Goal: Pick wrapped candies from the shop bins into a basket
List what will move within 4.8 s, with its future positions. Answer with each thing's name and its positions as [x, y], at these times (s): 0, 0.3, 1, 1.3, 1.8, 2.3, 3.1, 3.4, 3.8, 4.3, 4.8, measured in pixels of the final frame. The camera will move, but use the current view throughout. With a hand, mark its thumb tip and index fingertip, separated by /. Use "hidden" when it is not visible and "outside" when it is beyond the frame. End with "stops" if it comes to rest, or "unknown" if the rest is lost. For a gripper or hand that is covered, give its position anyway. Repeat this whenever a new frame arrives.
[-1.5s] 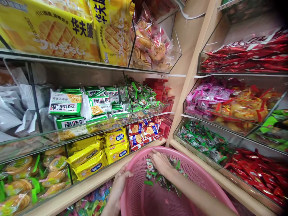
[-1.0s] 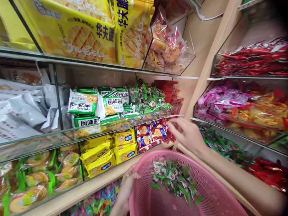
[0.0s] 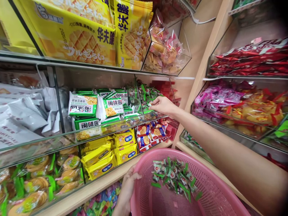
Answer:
pink plastic basket: [182, 190] [181, 186] [181, 183] [181, 183] [180, 181] [181, 184] [185, 196] [184, 195] [184, 196] [184, 197] [184, 198]
green-ended wrapped candy: [147, 109] [147, 107] [146, 108] [146, 109] [156, 105] [170, 112] [180, 164] [177, 170] [175, 169] [159, 168] [168, 162]
right hand: [149, 108]/[152, 106] [149, 105]/[151, 106] [147, 109]/[147, 111] [149, 109]/[147, 109] [162, 104]/[159, 103] [176, 111]/[174, 108] [185, 160]/[183, 159] [184, 169]/[180, 167] [179, 167]/[176, 165] [161, 163]/[157, 163] [170, 159]/[167, 158]

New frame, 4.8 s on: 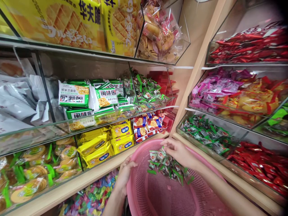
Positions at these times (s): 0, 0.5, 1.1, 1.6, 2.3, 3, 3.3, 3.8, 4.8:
pink plastic basket: [176, 182] [175, 182] [175, 174] [174, 169] [176, 178] [175, 179] [176, 179] [173, 176] [172, 163]
green-ended wrapped candy: [162, 151] [182, 147] [169, 148] hidden hidden hidden hidden hidden hidden
green-ended wrapped candy: hidden hidden hidden hidden [147, 96] [170, 124] [162, 144] [157, 148] hidden
right hand: [164, 149]/[162, 147] [186, 143]/[182, 141] [174, 145]/[170, 144] [159, 92]/[157, 90] [146, 97]/[148, 92] [170, 125]/[170, 118] [161, 145]/[162, 142] [157, 145]/[159, 143] [149, 100]/[149, 97]

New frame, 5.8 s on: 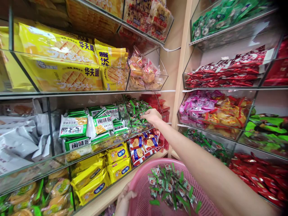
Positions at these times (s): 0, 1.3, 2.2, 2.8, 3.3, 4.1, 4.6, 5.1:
pink plastic basket: [174, 193] [180, 209] [177, 197] [177, 196] [182, 212] [178, 200] [177, 196] [175, 196]
green-ended wrapped candy: [143, 116] [178, 187] hidden hidden hidden hidden hidden hidden
green-ended wrapped candy: hidden hidden [147, 117] [150, 109] [167, 167] [162, 178] hidden hidden
right hand: [142, 117]/[145, 116] [181, 190]/[178, 189] [148, 123]/[148, 123] [154, 107]/[155, 107] [168, 164]/[171, 164] [166, 177]/[162, 180] [152, 115]/[153, 113] [148, 120]/[148, 116]

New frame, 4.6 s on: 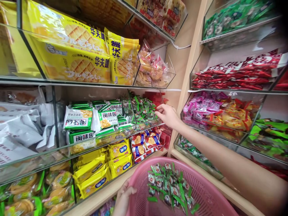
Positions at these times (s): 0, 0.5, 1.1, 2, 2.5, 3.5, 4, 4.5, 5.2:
pink plastic basket: [177, 193] [176, 193] [179, 203] [176, 203] [176, 204] [178, 201] [179, 199] [179, 199] [178, 203]
green-ended wrapped candy: hidden [150, 113] [175, 136] [181, 163] [178, 166] [174, 175] hidden hidden hidden
green-ended wrapped candy: hidden hidden hidden hidden hidden hidden hidden [159, 114] [174, 132]
right hand: [156, 112]/[157, 111] [151, 117]/[151, 114] [176, 139]/[175, 133] [184, 168]/[183, 154] [182, 171]/[181, 158] [180, 177]/[174, 173] [175, 135]/[171, 135] [158, 112]/[161, 113] [183, 134]/[180, 133]

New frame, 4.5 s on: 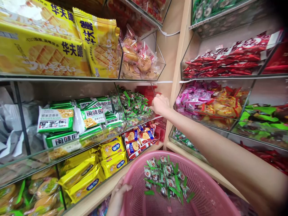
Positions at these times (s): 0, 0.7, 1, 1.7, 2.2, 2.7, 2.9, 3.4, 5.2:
pink plastic basket: [174, 191] [174, 195] [175, 197] [175, 197] [176, 197] [175, 192] [175, 191] [173, 189] [175, 199]
green-ended wrapped candy: [151, 109] [165, 126] [175, 151] [180, 159] [179, 162] hidden hidden hidden hidden
green-ended wrapped candy: hidden hidden hidden hidden hidden hidden hidden [150, 109] [167, 127]
right hand: [150, 107]/[153, 107] [175, 127]/[172, 126] [186, 164]/[179, 159] [185, 155]/[187, 158] [181, 161]/[183, 162] [182, 163]/[183, 166] [181, 155]/[187, 160] [151, 106]/[154, 104] [174, 128]/[172, 122]

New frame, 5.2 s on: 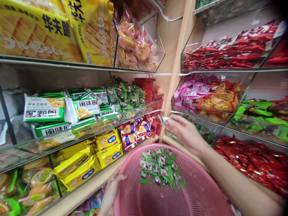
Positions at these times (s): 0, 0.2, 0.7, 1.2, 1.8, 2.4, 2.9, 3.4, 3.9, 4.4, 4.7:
pink plastic basket: [167, 187] [167, 187] [167, 188] [167, 187] [167, 186] [167, 183] [166, 179] [166, 180] [167, 182] [167, 188] [167, 189]
green-ended wrapped candy: [163, 120] [168, 143] [163, 160] [160, 161] [158, 159] hidden hidden hidden hidden hidden hidden
green-ended wrapped candy: hidden hidden hidden hidden hidden hidden [135, 107] [135, 108] [138, 105] [167, 130] [179, 162]
right hand: [169, 121]/[168, 115] [173, 143]/[171, 140] [166, 162]/[164, 155] [161, 164]/[158, 160] [159, 160]/[159, 162] [149, 107]/[148, 105] [133, 112]/[137, 112] [135, 109]/[137, 109] [136, 103]/[138, 103] [168, 135]/[165, 124] [184, 170]/[175, 154]

